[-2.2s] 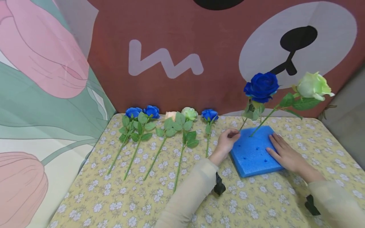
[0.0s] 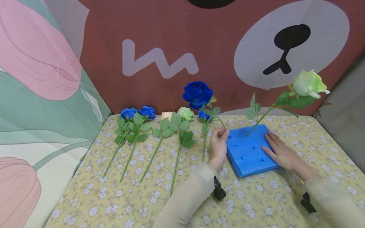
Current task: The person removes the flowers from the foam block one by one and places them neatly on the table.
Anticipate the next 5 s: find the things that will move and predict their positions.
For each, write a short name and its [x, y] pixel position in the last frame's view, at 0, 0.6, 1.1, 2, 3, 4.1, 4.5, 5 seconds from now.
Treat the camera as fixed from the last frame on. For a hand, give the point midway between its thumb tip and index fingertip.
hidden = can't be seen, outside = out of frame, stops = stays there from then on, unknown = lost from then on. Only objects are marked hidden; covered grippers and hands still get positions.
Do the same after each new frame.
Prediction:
blue rose with dark stem: [209, 109] [218, 105] [217, 105] [202, 97] [204, 102] [225, 132] [226, 138] [223, 139]
left hand: [230, 130] [232, 129] [231, 128] [227, 123] [224, 131] [229, 156] [227, 161] [226, 162]

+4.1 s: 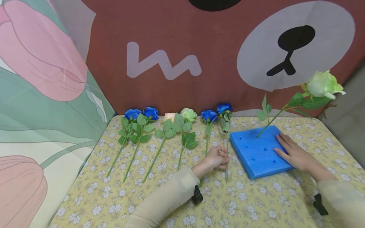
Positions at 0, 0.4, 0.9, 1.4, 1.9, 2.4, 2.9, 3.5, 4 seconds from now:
blue rose with dark stem: [226, 133] [227, 139] [225, 140] [224, 140] [224, 133] stops
blue foam block: [262, 151] [263, 151] [263, 151] [263, 151] [265, 151] [267, 152] [269, 153] stops
left hand: [231, 157] [230, 163] [228, 163] [227, 161] [227, 158] [234, 142] [237, 137] [243, 136] [251, 138]

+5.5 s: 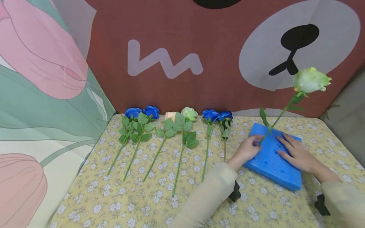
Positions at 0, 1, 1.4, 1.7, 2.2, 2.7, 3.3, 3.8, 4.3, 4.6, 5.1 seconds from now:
pale green rose: [291, 103] [238, 109] [235, 113] [231, 116] [228, 115] [226, 119] [217, 108] [220, 108] [222, 110] [225, 110] [231, 114]
left hand: [266, 141] [259, 137] [258, 138] [257, 138] [253, 135] [252, 136] [241, 128] [243, 130] [242, 131] [243, 134] [246, 138]

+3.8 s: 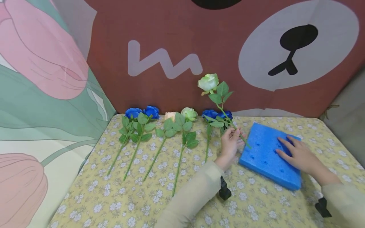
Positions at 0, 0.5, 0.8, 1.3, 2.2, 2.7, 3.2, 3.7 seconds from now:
pale green rose: [220, 108] [222, 110] [224, 110] [230, 114] [236, 129] [241, 135] [243, 140] hidden
blue foam block: [271, 155] [272, 155] [272, 155] [274, 154] hidden hidden [283, 152] [283, 152]
left hand: [242, 130] [242, 131] [243, 134] [246, 137] [246, 151] [249, 161] [249, 165] unknown

